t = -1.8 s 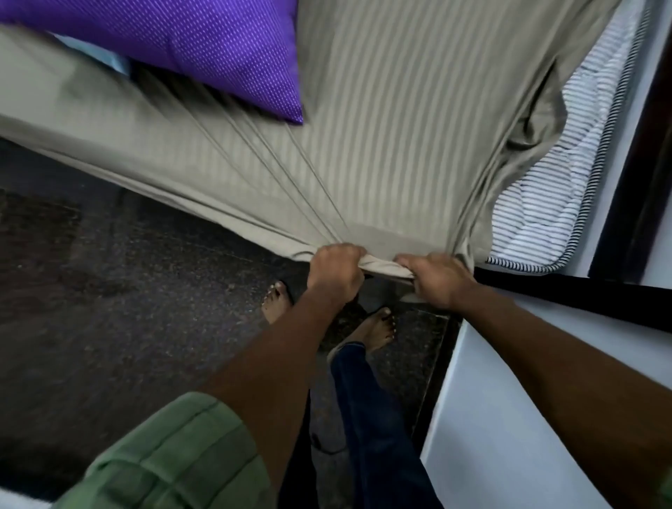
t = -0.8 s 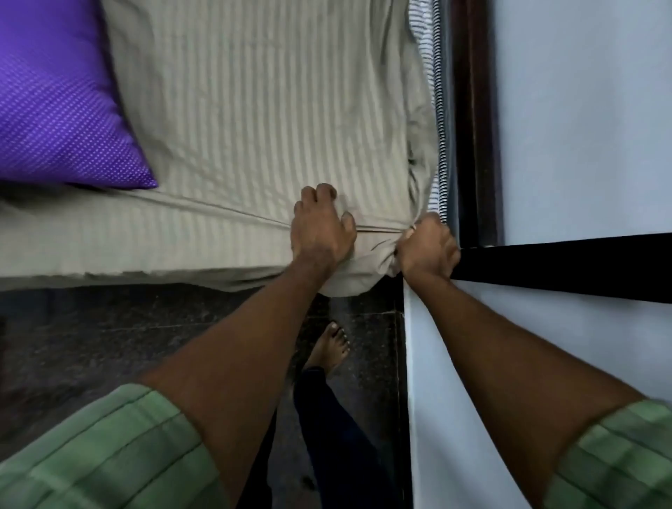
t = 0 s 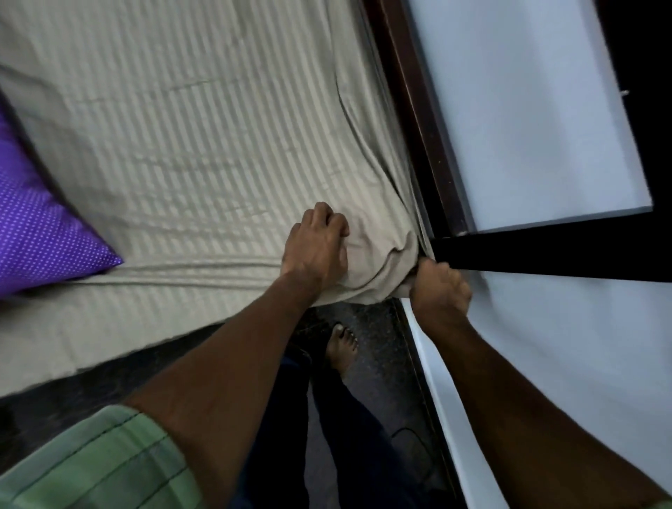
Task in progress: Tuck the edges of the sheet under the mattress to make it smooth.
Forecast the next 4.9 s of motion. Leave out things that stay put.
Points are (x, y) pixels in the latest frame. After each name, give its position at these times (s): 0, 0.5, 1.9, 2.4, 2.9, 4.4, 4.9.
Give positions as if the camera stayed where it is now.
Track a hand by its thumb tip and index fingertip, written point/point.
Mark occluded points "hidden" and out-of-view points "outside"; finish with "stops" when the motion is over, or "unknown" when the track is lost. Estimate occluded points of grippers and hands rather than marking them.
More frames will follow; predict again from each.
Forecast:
beige striped bed sheet: (205, 157) (228, 167) (247, 213) (263, 226) (258, 228) (250, 229) (260, 230)
left hand: (340, 245)/(339, 231) (376, 262)/(375, 241) (297, 296)/(309, 281) (287, 288)/(310, 273) (307, 289)/(325, 276) (303, 296)/(325, 283) (291, 292)/(316, 272)
right hand: (430, 276)/(426, 271) (410, 260)/(410, 260) (376, 270)/(368, 265) (387, 260)/(371, 245) (379, 263)/(366, 257) (379, 257)/(368, 250) (389, 255)/(375, 243)

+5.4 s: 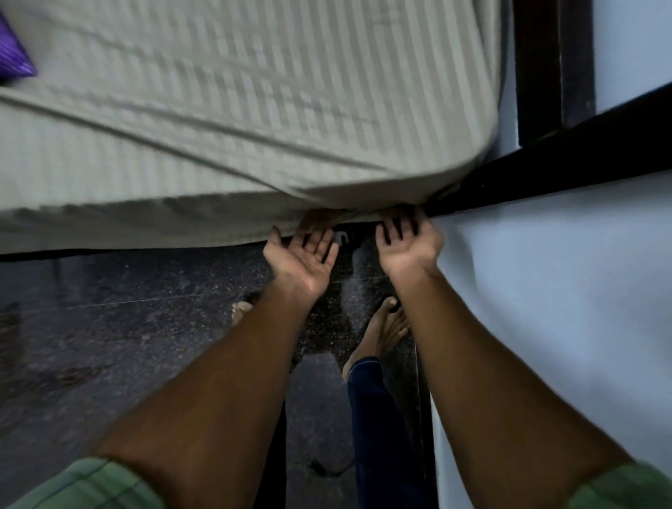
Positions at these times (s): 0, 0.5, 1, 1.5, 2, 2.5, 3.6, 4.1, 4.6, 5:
beige striped bed sheet: (252, 110) (214, 97) (153, 88) (119, 38) (115, 44) outside (145, 53) stops
purple polka-dot pillow: (12, 55) (12, 55) (12, 55) (12, 55) (12, 55) (12, 55) outside outside (52, 21) outside
left hand: (277, 226)/(314, 216) (232, 232)/(258, 223) (132, 217)/(148, 223) (103, 210)/(108, 228) (80, 212)/(84, 233) outside outside unknown
right hand: (417, 217)/(406, 201) (330, 212)/(319, 211) (194, 216)/(185, 212) (175, 213)/(162, 218) (121, 231)/(128, 257) (35, 241)/(30, 255) outside unknown

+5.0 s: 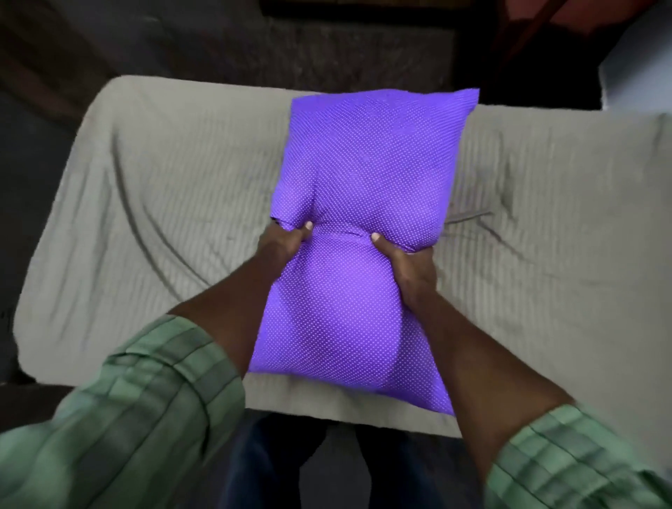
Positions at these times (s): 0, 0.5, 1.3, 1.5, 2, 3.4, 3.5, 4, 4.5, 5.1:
beige striped bed sheet: (457, 257) (457, 257) (457, 257) (457, 257) (457, 257) (516, 303) (517, 292) (493, 331) (477, 331) (487, 334)
purple polka-dot pillow: (359, 239) (204, 228) (142, 216) (131, 217) (61, 221) hidden hidden hidden hidden hidden
left hand: (314, 225)/(291, 229) (115, 199)/(106, 201) (32, 198)/(6, 170) (29, 213)/(26, 174) (113, 264)/(135, 250) outside (653, 499)/(655, 496) (509, 469)/(519, 449) (471, 459)/(473, 458) (482, 437)/(475, 429)
right hand: (378, 231)/(413, 234) (152, 210)/(235, 217) (108, 216)/(161, 209) (96, 228)/(145, 207) (158, 283)/(199, 261) outside outside (553, 477)/(559, 478) (511, 467)/(516, 458) (535, 440)/(534, 435)

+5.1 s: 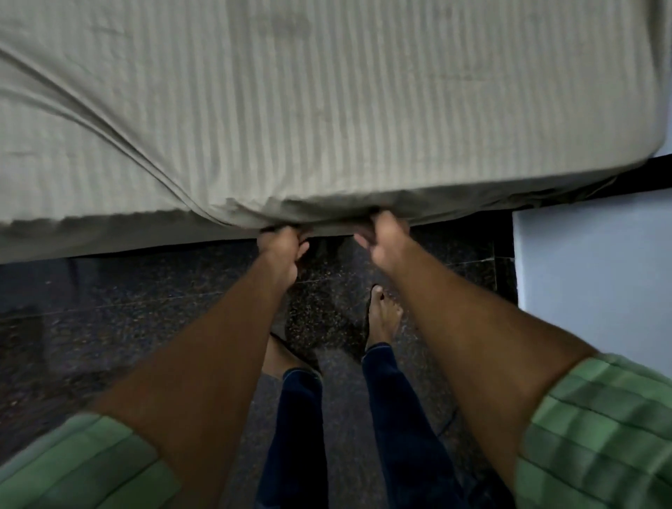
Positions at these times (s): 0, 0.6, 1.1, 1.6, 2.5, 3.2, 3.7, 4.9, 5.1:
beige striped bed sheet: (326, 115) (357, 134) (361, 139) (364, 122) (382, 118) (140, 89) (90, 101) (143, 137) (147, 142)
left hand: (298, 229)/(295, 225) (309, 211)/(320, 204) (296, 209)/(317, 192) (295, 225)/(321, 218) (315, 227)/(348, 220) (84, 232)/(99, 236) (74, 250)/(83, 245) (95, 225)/(110, 216) (82, 225)/(114, 205)
right hand: (372, 216)/(371, 211) (423, 215)/(413, 203) (450, 187)/(414, 170) (454, 220)/(424, 215) (478, 221)/(435, 207) (154, 232)/(147, 237) (156, 241)/(141, 240) (235, 218)/(220, 207) (240, 207)/(223, 194)

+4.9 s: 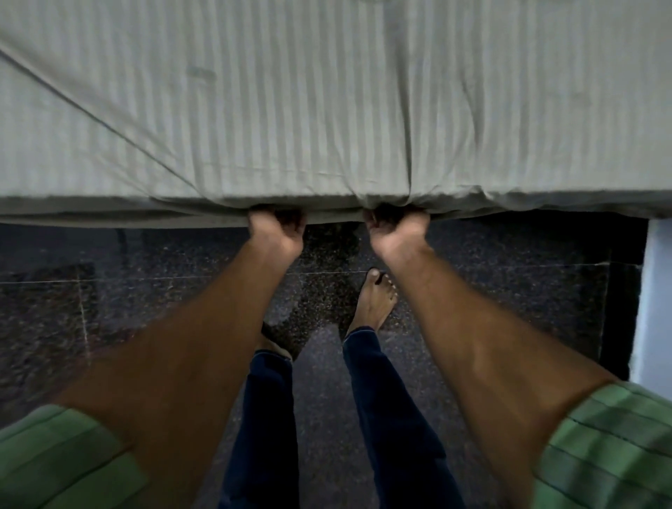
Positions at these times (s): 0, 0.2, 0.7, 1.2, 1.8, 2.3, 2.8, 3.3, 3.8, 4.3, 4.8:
beige striped bed sheet: (336, 110) (337, 115) (326, 108) (264, 56) (81, 53) (134, 78) (140, 113) (146, 123) (146, 109) (68, 63) outside
left hand: (272, 200)/(284, 191) (262, 199)/(287, 180) (260, 211)/(288, 205) (192, 214)/(207, 210) (41, 208)/(54, 206) (38, 222)/(60, 230) (84, 218)/(94, 220) (102, 203)/(115, 201) (84, 206)/(134, 198) (14, 218)/(48, 228) outside
right hand: (409, 203)/(393, 190) (417, 192)/(390, 177) (437, 193)/(395, 180) (271, 235)/(262, 231) (116, 197)/(98, 206) (115, 219)/(99, 221) (199, 204)/(196, 203) (233, 205)/(223, 189) (256, 195)/(229, 174) (84, 226)/(65, 225) outside

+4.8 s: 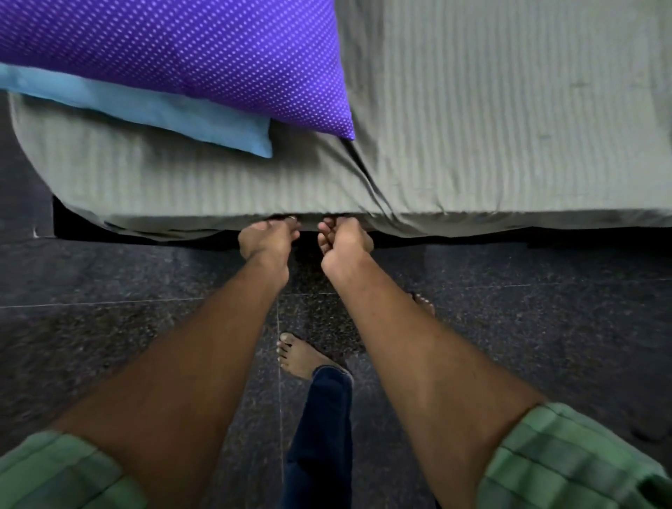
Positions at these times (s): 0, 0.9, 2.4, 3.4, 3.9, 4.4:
beige striped bed sheet: (420, 131) (372, 165) (380, 163) (328, 168) (275, 176) (279, 181)
left hand: (291, 222)/(292, 225) (242, 226)/(242, 226) (298, 223)/(319, 209) (163, 222)/(166, 224) (132, 221)/(147, 238) (154, 229)/(198, 226)
right hand: (333, 224)/(327, 218) (328, 229)/(321, 228) (408, 217)/(383, 204) (203, 227)/(196, 223) (157, 236)/(146, 237) (284, 235)/(273, 224)

